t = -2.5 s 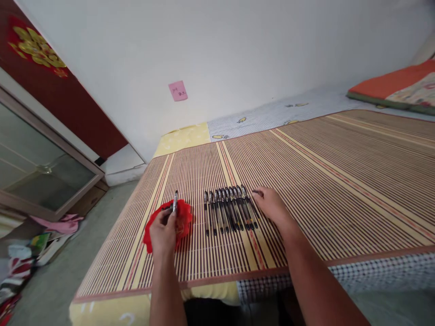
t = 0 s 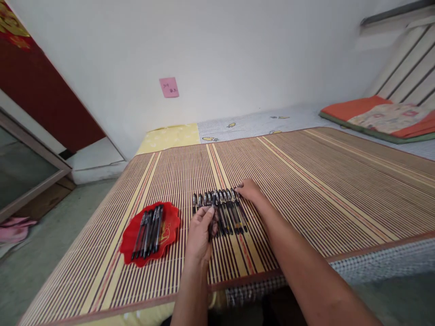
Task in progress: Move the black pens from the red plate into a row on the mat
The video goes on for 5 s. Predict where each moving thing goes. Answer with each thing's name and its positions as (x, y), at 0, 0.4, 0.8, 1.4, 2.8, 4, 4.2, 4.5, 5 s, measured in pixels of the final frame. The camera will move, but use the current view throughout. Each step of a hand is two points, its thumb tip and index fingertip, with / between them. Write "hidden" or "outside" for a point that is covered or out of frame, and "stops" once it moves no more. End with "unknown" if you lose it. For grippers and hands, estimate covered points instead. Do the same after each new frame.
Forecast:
black pen: (212, 219) (212, 220) (211, 219) (215, 220) (230, 214) (233, 215) (233, 215) (233, 215) (237, 228)
left hand: (216, 207)/(213, 212) (217, 206)/(213, 212) (216, 208)/(213, 212) (221, 208)/(216, 214) (237, 217)/(231, 215) (241, 215)/(233, 216) (238, 213)/(236, 224) (240, 215)/(233, 222) (239, 218)/(239, 234)
right hand: (237, 189)/(240, 192) (238, 187)/(241, 192) (248, 206)/(249, 211) (246, 211)/(246, 215) (235, 199)/(236, 204) (236, 205)/(235, 205) (237, 205)/(236, 204) (238, 205)/(235, 204) (259, 189)/(258, 186)

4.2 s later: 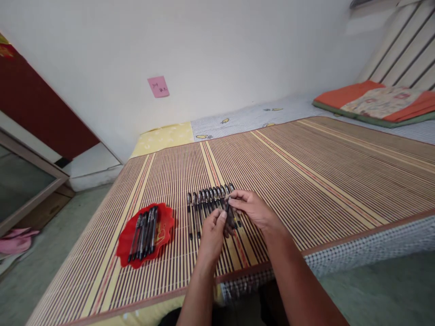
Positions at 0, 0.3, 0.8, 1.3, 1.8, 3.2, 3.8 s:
black pen: (225, 212) (225, 212) (228, 224) (220, 216) (215, 211) (242, 209) (242, 209)
left hand: (229, 210)/(228, 220) (231, 211)/(225, 219) (230, 214)/(231, 231) (223, 211)/(220, 216) (218, 210)/(221, 210) (248, 231)/(249, 215) (248, 233)/(251, 218)
right hand: (228, 202)/(228, 201) (228, 202)/(227, 201) (249, 184)/(249, 181) (233, 189)/(231, 186) (219, 200)/(219, 201) (242, 198)/(239, 197) (241, 202)/(237, 199)

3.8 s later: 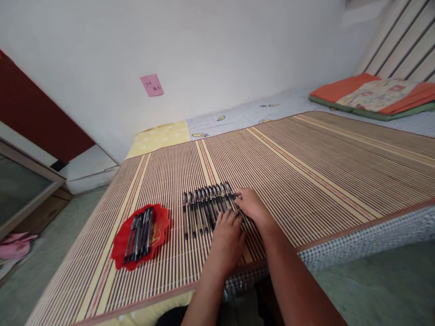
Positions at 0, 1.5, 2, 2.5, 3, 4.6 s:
black pen: hidden hidden hidden hidden (132, 239) (211, 214)
left hand: (243, 231)/(246, 216) (245, 233)/(249, 223) (239, 221)/(239, 228) (226, 218)/(227, 235) (124, 234)/(123, 232) (220, 210)/(214, 220)
right hand: (236, 200)/(233, 197) (239, 200)/(236, 203) (237, 187)/(237, 194) (239, 180)/(242, 174) (243, 178)/(241, 176) (213, 200)/(219, 203)

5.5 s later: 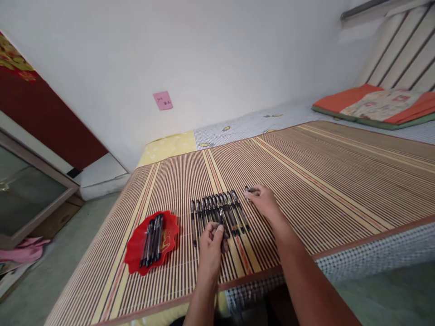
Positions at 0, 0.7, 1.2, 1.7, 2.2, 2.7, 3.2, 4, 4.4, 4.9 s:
black pen: (220, 226) (217, 226) (217, 227) (215, 226) (217, 226) (217, 227) (219, 227) (225, 234) (223, 229) (212, 231)
clear and black pen cap: (249, 190) (240, 192) stops
left hand: (224, 223)/(221, 230) (221, 223)/(218, 231) (222, 223)/(219, 232) (220, 223)/(217, 231) (221, 225)/(219, 230) (221, 223)/(222, 231) (223, 226)/(221, 234) (229, 228)/(227, 235) (226, 226)/(221, 234) (213, 225)/(218, 220)
right hand: (245, 192)/(248, 193) (239, 190)/(241, 193) (241, 193)/(241, 195) (226, 200)/(225, 204) (215, 211)/(218, 214) (218, 212)/(217, 213) (218, 214)/(220, 216) (262, 184)/(261, 184) (228, 196)/(228, 200) (209, 223)/(208, 225)

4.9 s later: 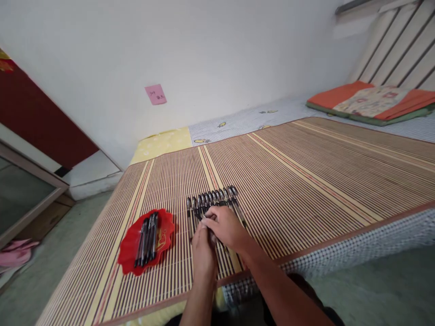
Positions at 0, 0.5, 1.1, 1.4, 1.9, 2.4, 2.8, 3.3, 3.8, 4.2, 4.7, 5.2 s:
black pen: (209, 228) (241, 209) (247, 210) stops
left hand: (209, 222)/(214, 217) (217, 223)/(215, 212) (218, 223)/(219, 219) (221, 223)/(222, 220) (222, 225)/(224, 223) (224, 225)/(225, 223) (225, 225)/(226, 224) (225, 225)/(227, 224) (225, 226)/(226, 224) (226, 226)/(226, 225) (197, 223)/(198, 219) (137, 239)/(135, 238)
right hand: (205, 220)/(204, 222) (233, 201)/(235, 207) (240, 200)/(245, 206) (241, 195)/(243, 196) (246, 201)/(245, 202) (245, 204)/(242, 203) (244, 203)/(242, 204) (244, 201)/(241, 203) (248, 190)/(247, 194) (248, 186)/(247, 189) stops

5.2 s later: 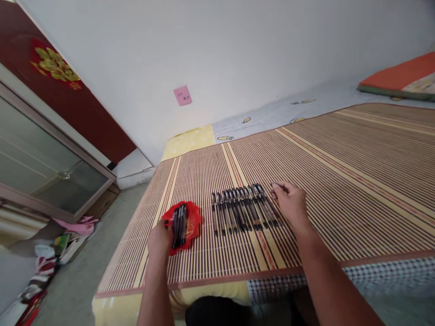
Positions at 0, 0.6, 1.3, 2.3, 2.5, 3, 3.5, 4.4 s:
black pen: (173, 226) (172, 211) (247, 214) (245, 216) stops
clear and black pen cap: hidden (176, 200) (251, 202) (266, 183) stops
left hand: (169, 224)/(168, 223) (175, 211)/(169, 206) (253, 212)/(248, 212) (248, 216)/(244, 220) (248, 215)/(244, 220) (249, 216)/(245, 221) (249, 216)/(245, 222) (245, 216)/(241, 217)
right hand: (274, 184)/(272, 187) (278, 179)/(275, 183) (244, 198)/(251, 204) (263, 182)/(269, 185) (263, 182)/(267, 186) (268, 189)/(265, 184) (266, 188)/(264, 183) (247, 195)/(247, 198)

